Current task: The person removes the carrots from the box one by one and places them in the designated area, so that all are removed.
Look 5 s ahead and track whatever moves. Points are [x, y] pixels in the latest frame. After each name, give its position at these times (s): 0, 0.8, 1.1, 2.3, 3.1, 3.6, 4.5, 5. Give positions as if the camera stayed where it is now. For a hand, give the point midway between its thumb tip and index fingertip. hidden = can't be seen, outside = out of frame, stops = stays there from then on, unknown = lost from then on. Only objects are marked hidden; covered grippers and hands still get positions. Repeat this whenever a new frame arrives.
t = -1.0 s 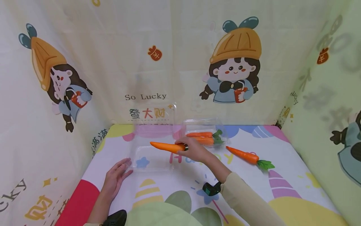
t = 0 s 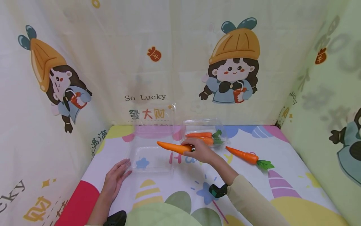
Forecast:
orange toy carrot: [177, 148] [183, 150] [185, 150] [196, 151] [203, 154] [209, 156] [220, 159] [225, 159]
right hand: [181, 152] [187, 153] [188, 153] [200, 154] [208, 157] [214, 159] [226, 162] [230, 163]

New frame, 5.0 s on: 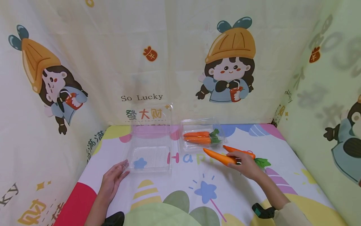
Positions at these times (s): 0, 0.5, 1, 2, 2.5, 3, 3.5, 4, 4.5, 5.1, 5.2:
orange toy carrot: [222, 158] [228, 159] [232, 160] [238, 165] stops
left hand: [120, 165] [120, 165] [120, 165] [121, 164] [118, 158] [115, 154] [122, 145] [131, 142] [137, 142] [142, 142] [143, 142]
right hand: [227, 162] [233, 162] [237, 164] [245, 168] [242, 164] [238, 160] [237, 158] [235, 156] stops

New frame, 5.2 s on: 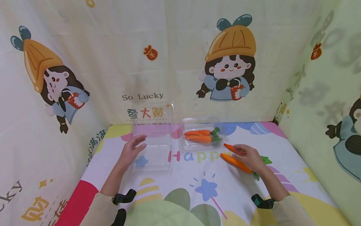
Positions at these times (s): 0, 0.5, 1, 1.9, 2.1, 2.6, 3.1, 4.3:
left hand: [144, 141] [149, 141] [155, 141] [162, 142] [164, 142] [169, 141] [175, 140] [183, 137]
right hand: [233, 152] [233, 152] [232, 152] [232, 151] [232, 151] [230, 150] [229, 150] [228, 144]

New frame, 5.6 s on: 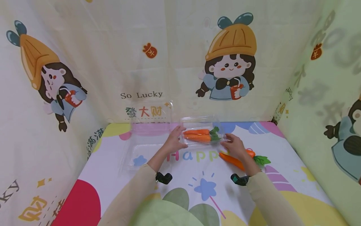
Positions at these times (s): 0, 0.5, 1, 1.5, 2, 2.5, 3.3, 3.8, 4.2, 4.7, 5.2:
left hand: [187, 138] [188, 138] [188, 135] [189, 136] [187, 138] [187, 136] [184, 125] [186, 130] [186, 135] [187, 142] unknown
right hand: [224, 139] [222, 137] [221, 137] [223, 137] [225, 137] [225, 140] [227, 143] [228, 143] [227, 143] [227, 145] [227, 147]

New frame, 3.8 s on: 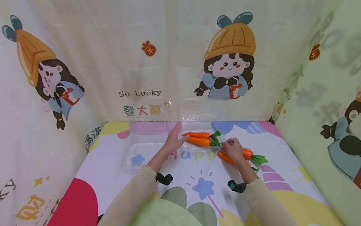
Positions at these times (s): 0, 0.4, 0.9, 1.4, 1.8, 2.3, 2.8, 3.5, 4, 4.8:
orange toy carrot: [200, 142] [200, 142] [200, 142] [200, 142] [200, 142] [200, 142] [200, 142] [190, 147] stops
left hand: [184, 129] [185, 134] [185, 141] unknown
right hand: [226, 142] [226, 143] [225, 144] [225, 146] [225, 148] [225, 144] [213, 140] [205, 148] stops

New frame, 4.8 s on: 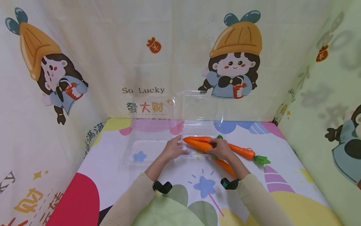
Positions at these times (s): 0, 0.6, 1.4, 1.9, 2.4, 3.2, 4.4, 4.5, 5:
orange toy carrot: [201, 146] [202, 142] [207, 141] [212, 141] [216, 143] [223, 145] [237, 151] [238, 152] [242, 154]
right hand: [207, 148] [209, 146] [212, 145] [217, 146] [221, 147] [229, 150] [244, 156] [244, 157] [248, 159]

